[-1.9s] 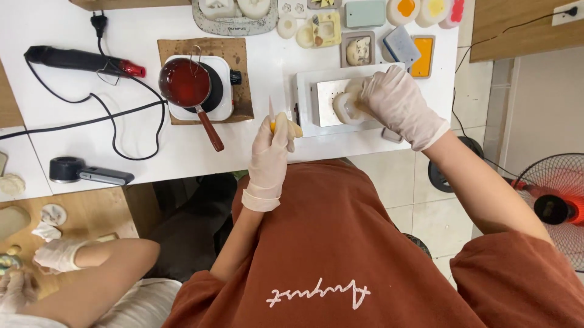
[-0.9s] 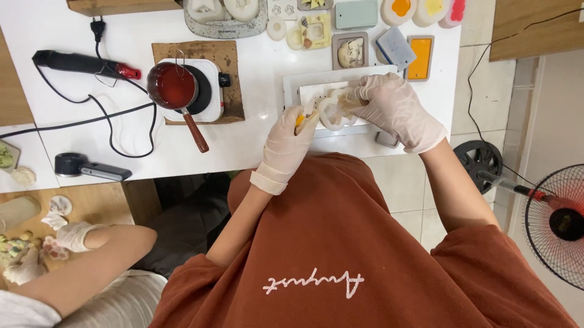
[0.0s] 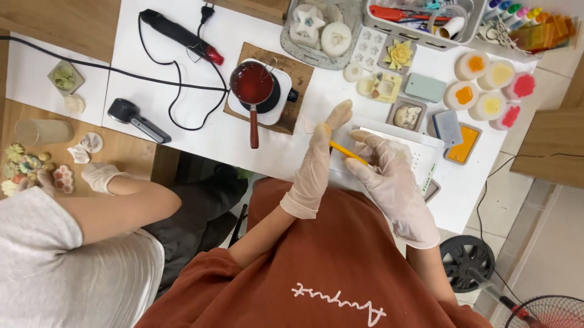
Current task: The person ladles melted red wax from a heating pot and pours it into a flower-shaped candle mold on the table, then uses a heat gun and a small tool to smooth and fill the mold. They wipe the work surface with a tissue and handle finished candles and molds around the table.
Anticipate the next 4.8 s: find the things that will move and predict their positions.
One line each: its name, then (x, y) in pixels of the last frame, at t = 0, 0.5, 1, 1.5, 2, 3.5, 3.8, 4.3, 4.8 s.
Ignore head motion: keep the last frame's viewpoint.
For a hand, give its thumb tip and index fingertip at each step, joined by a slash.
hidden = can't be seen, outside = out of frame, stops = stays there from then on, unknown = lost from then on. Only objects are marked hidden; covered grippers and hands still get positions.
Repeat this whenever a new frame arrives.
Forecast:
yellow-handled craft knife: (347, 152) (304, 144) (398, 163) (417, 159) (400, 156) (406, 163) (419, 171) (399, 184) (416, 186)
left hand: (320, 126)/(346, 104) (293, 118)/(320, 113) (344, 153)/(349, 139) (377, 180)/(381, 128) (380, 173)/(380, 133) (378, 176)/(375, 136) stops
right hand: (351, 160)/(354, 135) (300, 152)/(300, 148) (386, 174)/(396, 163) (419, 170)/(425, 157) (408, 173)/(408, 166) (415, 181)/(417, 174) (421, 190)/(422, 177) (399, 198)/(402, 185) (413, 199)/(418, 184)

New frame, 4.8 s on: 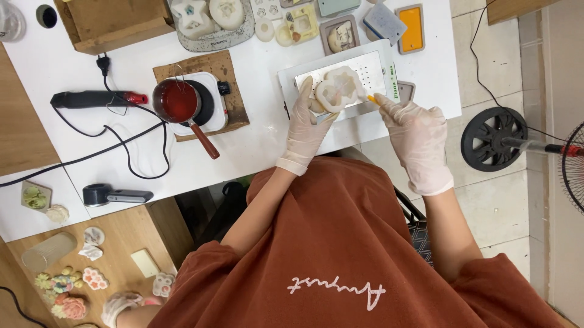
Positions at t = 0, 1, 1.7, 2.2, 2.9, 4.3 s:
yellow-handled craft knife: (372, 99) (338, 117) (226, 117) (191, 108) (212, 117) (178, 112)
left hand: (338, 116)/(311, 78) (336, 118)/(308, 79) (194, 141)/(176, 144) (198, 125)/(213, 130) (194, 124)/(211, 133) (197, 125)/(213, 128)
right hand: (377, 114)/(372, 97) (346, 132)/(341, 114) (233, 124)/(229, 107) (222, 117)/(185, 103) (222, 123)/(206, 107) (189, 124)/(175, 107)

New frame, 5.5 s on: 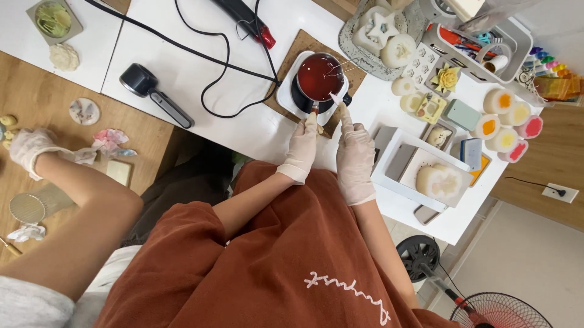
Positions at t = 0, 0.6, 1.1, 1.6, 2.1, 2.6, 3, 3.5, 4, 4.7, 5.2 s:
yellow-handled craft knife: (340, 107) (336, 107) (346, 115) (335, 133) (343, 119) (339, 116) (365, 127) (292, 100) (171, 76) (202, 96) (202, 96)
small wax pot with wooden handle: (320, 77) (319, 78) (320, 77) (319, 78) (321, 80) (321, 78) (322, 80) (322, 80) (322, 80) (336, 82) (329, 83)
small metal ladle with wire handle: (337, 70) (337, 70) (337, 70) (337, 70) (337, 70) (337, 70) (337, 70) (337, 70) (337, 70) (337, 79) (340, 88)
left hand: (313, 115)/(320, 127) (312, 116)/(319, 127) (312, 115)/(318, 125) (312, 115)/(318, 128) (313, 116)/(318, 129) (313, 116)/(320, 126) (310, 115)/(306, 119) (278, 82)/(294, 84) (179, 74)/(177, 89) (322, 112)/(335, 127) (321, 110)/(326, 128)
right hand: (351, 135)/(345, 108) (341, 129)/(342, 105) (349, 137)/(350, 114) (346, 152)/(335, 129) (343, 131)/(346, 115) (343, 134)/(346, 115) (361, 143)/(366, 124) (312, 118)/(328, 87) (362, 108)/(377, 87) (345, 77)/(342, 74) (355, 100)/(355, 90)

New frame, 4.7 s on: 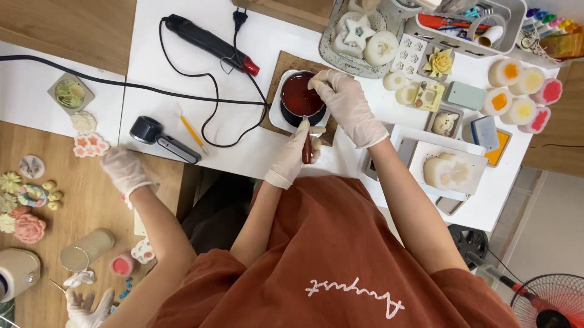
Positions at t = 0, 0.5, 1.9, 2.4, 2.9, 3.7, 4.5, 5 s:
small metal ladle with wire handle: (312, 87) (315, 97) (301, 108) (305, 98) (295, 102) (302, 98) (296, 85) (308, 92)
right hand: (315, 85)/(313, 83) (330, 105)/(328, 96) (322, 108)/(319, 101) (321, 99)/(323, 98) (312, 96)/(313, 97) (315, 87)/(318, 94) (312, 87)/(311, 81) (322, 99)/(320, 93)

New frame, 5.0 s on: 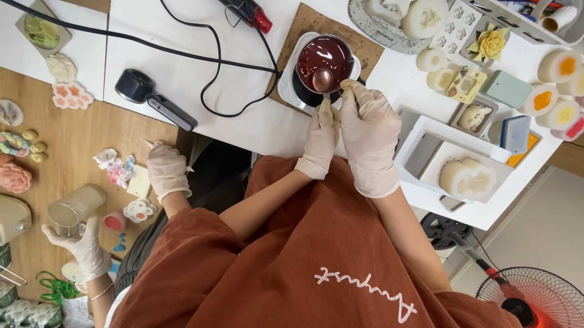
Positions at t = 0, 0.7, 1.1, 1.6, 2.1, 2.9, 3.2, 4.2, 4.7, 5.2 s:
small wax pot with wooden handle: (325, 65) (426, 89) (505, 156) (553, 203) (555, 205) (531, 200) (524, 196) (518, 196) (505, 188) (491, 170)
small metal ladle with wire handle: (334, 84) (491, 102) outside outside outside outside outside (550, 225) (542, 220) (542, 220)
left hand: (326, 105)/(334, 116) (393, 137)/(393, 144) (452, 188)/(442, 195) (502, 229)/(483, 238) (502, 233)/(489, 234) (482, 228)/(469, 230) (474, 224)/(460, 229) (468, 224)/(456, 226) (459, 213)/(448, 214) (451, 195)/(438, 197)
right hand: (349, 90)/(347, 82) (509, 131)/(511, 122) outside outside outside outside outside outside/(581, 238) outside/(574, 233) outside/(570, 232)

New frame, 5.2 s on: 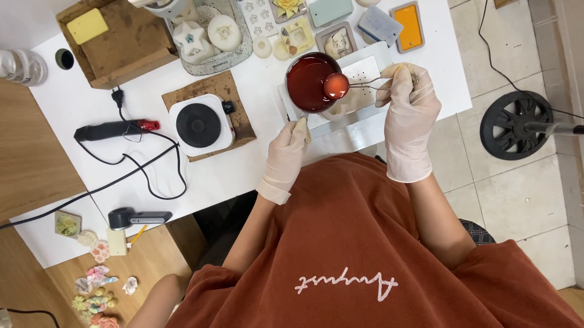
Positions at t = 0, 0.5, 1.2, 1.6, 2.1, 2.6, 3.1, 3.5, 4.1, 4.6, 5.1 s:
small wax pot with wooden handle: (313, 83) (300, 78) (296, 78) (297, 78) (307, 79) (314, 79) (315, 78) (316, 79) (314, 77) (306, 76) (305, 77)
small metal ladle with wire handle: (358, 86) (362, 91) (352, 98) (355, 103) (343, 78) (341, 79) (346, 81) (340, 82) (345, 81) (366, 88) (365, 88)
left hand: (303, 125)/(307, 133) (292, 119)/(301, 128) (289, 119)/(298, 128) (291, 120)/(298, 127) (298, 125)/(297, 122) (305, 122)/(310, 130) (306, 121)/(308, 128) (306, 122)/(309, 127) (303, 121)/(306, 125) (296, 122)/(297, 118) (296, 121)/(297, 119)
right hand: (402, 69)/(389, 72) (402, 77)/(390, 81) (373, 103)/(370, 102) (380, 101)/(374, 102) (379, 75)/(370, 74) (369, 69)/(361, 69) (383, 64)/(371, 67) (368, 70)/(358, 71) (385, 64)/(373, 67) (410, 74)/(396, 77) (399, 80)/(390, 80)

